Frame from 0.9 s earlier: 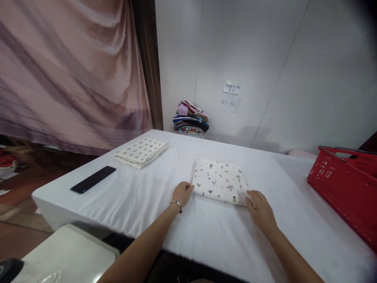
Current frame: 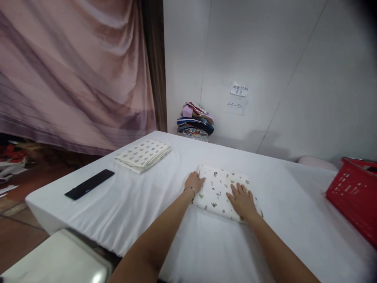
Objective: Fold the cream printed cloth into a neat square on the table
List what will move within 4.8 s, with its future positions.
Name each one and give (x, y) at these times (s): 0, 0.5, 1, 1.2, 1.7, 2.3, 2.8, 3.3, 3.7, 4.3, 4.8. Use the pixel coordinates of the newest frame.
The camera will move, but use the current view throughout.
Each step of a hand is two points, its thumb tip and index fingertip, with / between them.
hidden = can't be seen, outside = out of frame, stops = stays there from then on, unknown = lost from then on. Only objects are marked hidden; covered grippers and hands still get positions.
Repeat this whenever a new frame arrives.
left hand: (203, 178)/(199, 178) (200, 176)/(198, 179) (204, 172)/(200, 174) (202, 171)/(199, 174) (204, 168)/(200, 171) (203, 169)/(199, 176) (202, 190)/(193, 192) (197, 192)/(194, 198) (195, 203)/(192, 205) (199, 195)/(194, 199) (199, 190)/(194, 192)
right hand: (228, 194)/(232, 185) (232, 185)/(234, 178) (231, 186)/(234, 179) (231, 181)/(234, 175) (229, 180)/(231, 174) (226, 180)/(228, 173) (218, 188)/(220, 180) (213, 197)/(215, 188) (214, 197)/(215, 188) unknown

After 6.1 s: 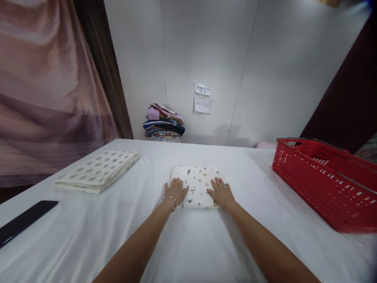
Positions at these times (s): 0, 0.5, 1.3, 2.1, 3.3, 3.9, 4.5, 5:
cream cloth with small plant and animal prints: (197, 186) (197, 187) (198, 187) (199, 189) (216, 196) stops
left hand: (187, 187)/(183, 181) (187, 178)/(180, 172) (187, 179)/(180, 172) (183, 179)/(178, 172) (177, 195)/(178, 192) (179, 188)/(181, 186) stops

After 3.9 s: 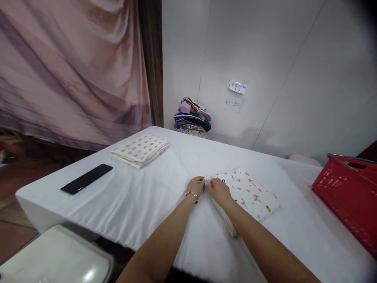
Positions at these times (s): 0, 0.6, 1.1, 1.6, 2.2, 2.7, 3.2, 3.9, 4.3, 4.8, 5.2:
right hand: (209, 185)/(210, 185) (210, 180)/(209, 184) (210, 181)/(209, 186) (208, 180)/(207, 184) (220, 178)/(215, 176) (220, 177)/(217, 178) (216, 173)/(213, 174) (222, 178)/(224, 171) (221, 176)/(225, 169) (226, 173)/(230, 168) (231, 175)/(235, 170)

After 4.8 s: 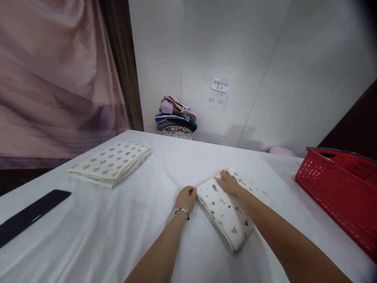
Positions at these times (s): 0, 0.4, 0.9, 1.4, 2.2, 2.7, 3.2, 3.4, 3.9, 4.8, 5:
left hand: (195, 189)/(196, 191) (196, 189)/(196, 191) (196, 189)/(197, 191) (192, 190)/(192, 190) (200, 200)/(200, 196) (199, 202)/(199, 204) (199, 202)/(201, 204) (197, 196)/(199, 194) (204, 201)/(207, 197) (231, 250)/(241, 233) (239, 257)/(244, 234)
right hand: (218, 178)/(221, 171) (223, 179)/(226, 172) (207, 222)/(205, 201) (213, 218)/(209, 210) (207, 207)/(206, 206) (208, 203)/(209, 207) (210, 207)/(208, 209) (213, 220)/(210, 213) (220, 242)/(217, 219) (270, 199)/(272, 197) (265, 192)/(264, 192)

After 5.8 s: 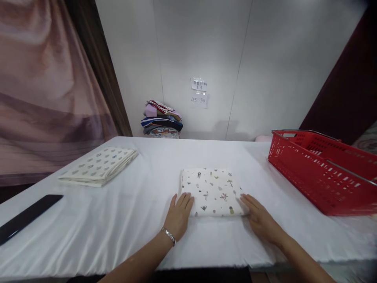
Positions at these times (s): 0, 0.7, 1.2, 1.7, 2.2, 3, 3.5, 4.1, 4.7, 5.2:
cream cloth with small plant and animal prints: (213, 191) (211, 189) (213, 189) (202, 188) (203, 179) stops
left hand: (183, 212)/(195, 199) (186, 207)/(195, 195) (177, 160)/(181, 151) (181, 167)/(181, 166) (182, 163)/(178, 160) (189, 190)/(190, 189) (188, 193)/(190, 193) stops
right hand: (251, 216)/(242, 199) (249, 200)/(239, 192) (248, 157)/(247, 145) (221, 166)/(222, 162) (220, 166)/(222, 161) (219, 189)/(215, 187) (221, 192)/(216, 190) (220, 191)/(216, 189) (222, 192)/(218, 190) (236, 190)/(234, 188)

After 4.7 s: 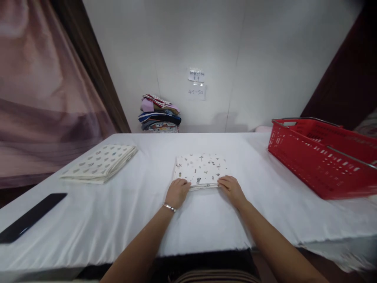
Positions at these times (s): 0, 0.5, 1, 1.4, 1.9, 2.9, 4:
left hand: (189, 187)/(191, 186) (189, 186)/(191, 184) (188, 186)/(190, 183) (188, 187)/(191, 185) (185, 186)/(185, 189) stops
right hand: (223, 183)/(219, 181) (236, 180)/(234, 178) (232, 181)/(231, 178) (232, 179)/(234, 183) (227, 178)/(231, 181) (196, 186)/(195, 185) (190, 198)/(188, 195)

